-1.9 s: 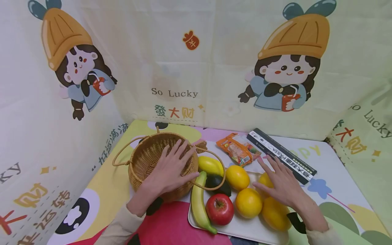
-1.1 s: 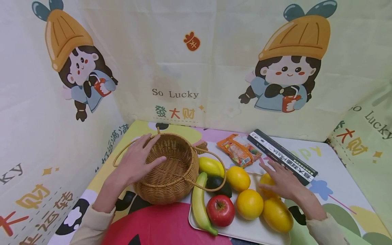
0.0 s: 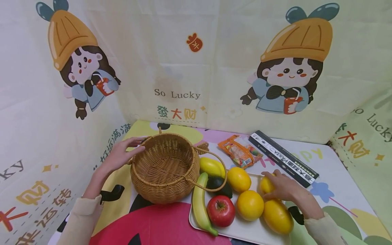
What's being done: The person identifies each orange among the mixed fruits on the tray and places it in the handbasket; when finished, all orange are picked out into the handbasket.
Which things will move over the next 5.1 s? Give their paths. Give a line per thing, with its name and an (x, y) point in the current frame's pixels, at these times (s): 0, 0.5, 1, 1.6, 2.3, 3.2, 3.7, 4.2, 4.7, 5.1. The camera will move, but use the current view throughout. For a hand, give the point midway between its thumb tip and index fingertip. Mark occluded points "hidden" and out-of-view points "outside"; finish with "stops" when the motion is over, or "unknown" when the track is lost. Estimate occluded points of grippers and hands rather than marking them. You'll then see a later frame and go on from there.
orange: (266, 186) (266, 185) (266, 185) (266, 185) (268, 181) (242, 155) (207, 140) (174, 145) (161, 161) (156, 163)
right hand: (263, 189) (263, 189) (262, 189) (263, 188) (264, 183) (236, 156) (201, 143) (170, 149) (157, 164) (152, 166)

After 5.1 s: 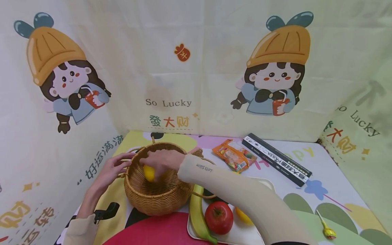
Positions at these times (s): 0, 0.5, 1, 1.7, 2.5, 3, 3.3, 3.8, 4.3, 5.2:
orange: (150, 172) (145, 178) (146, 179) (162, 172) stops
right hand: (146, 175) (140, 181) (141, 182) (139, 178) (167, 169) (194, 165) (210, 165) (223, 171) (227, 181) (226, 188)

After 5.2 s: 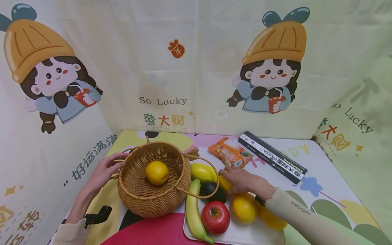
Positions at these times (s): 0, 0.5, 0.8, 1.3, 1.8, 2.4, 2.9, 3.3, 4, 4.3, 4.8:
orange: (227, 182) (227, 182) (227, 182) (226, 174) (217, 164) (190, 159) (166, 164) (150, 171) (140, 184) stops
right hand: (223, 187) (223, 188) (224, 187) (222, 177) (213, 168) (185, 163) (160, 169) (144, 176) (131, 188) stops

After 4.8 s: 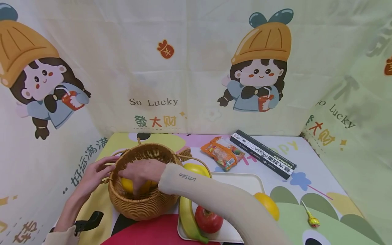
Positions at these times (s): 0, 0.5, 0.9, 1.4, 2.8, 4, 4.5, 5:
right hand: (124, 189) (126, 191) (129, 189) (134, 182) (202, 175) (227, 207) (226, 215) (228, 215)

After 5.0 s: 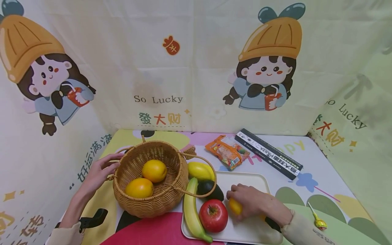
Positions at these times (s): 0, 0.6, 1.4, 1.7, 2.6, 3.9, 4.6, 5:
orange: (236, 206) (236, 199) (220, 175) (207, 169) (168, 160) (160, 172) (169, 173) (163, 185)
right hand: (232, 215) (231, 206) (215, 182) (201, 176) (164, 168) (154, 177) (159, 177) (158, 178)

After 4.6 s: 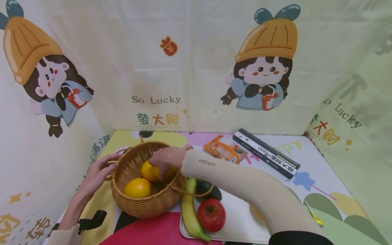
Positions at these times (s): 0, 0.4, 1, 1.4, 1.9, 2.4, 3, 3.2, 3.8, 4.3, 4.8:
orange: (167, 173) (161, 185) (168, 179) stops
right hand: (157, 177) (156, 178) (153, 175) (155, 172) (173, 171) (198, 176) (230, 188) (236, 193) (249, 208) (257, 217) (256, 220)

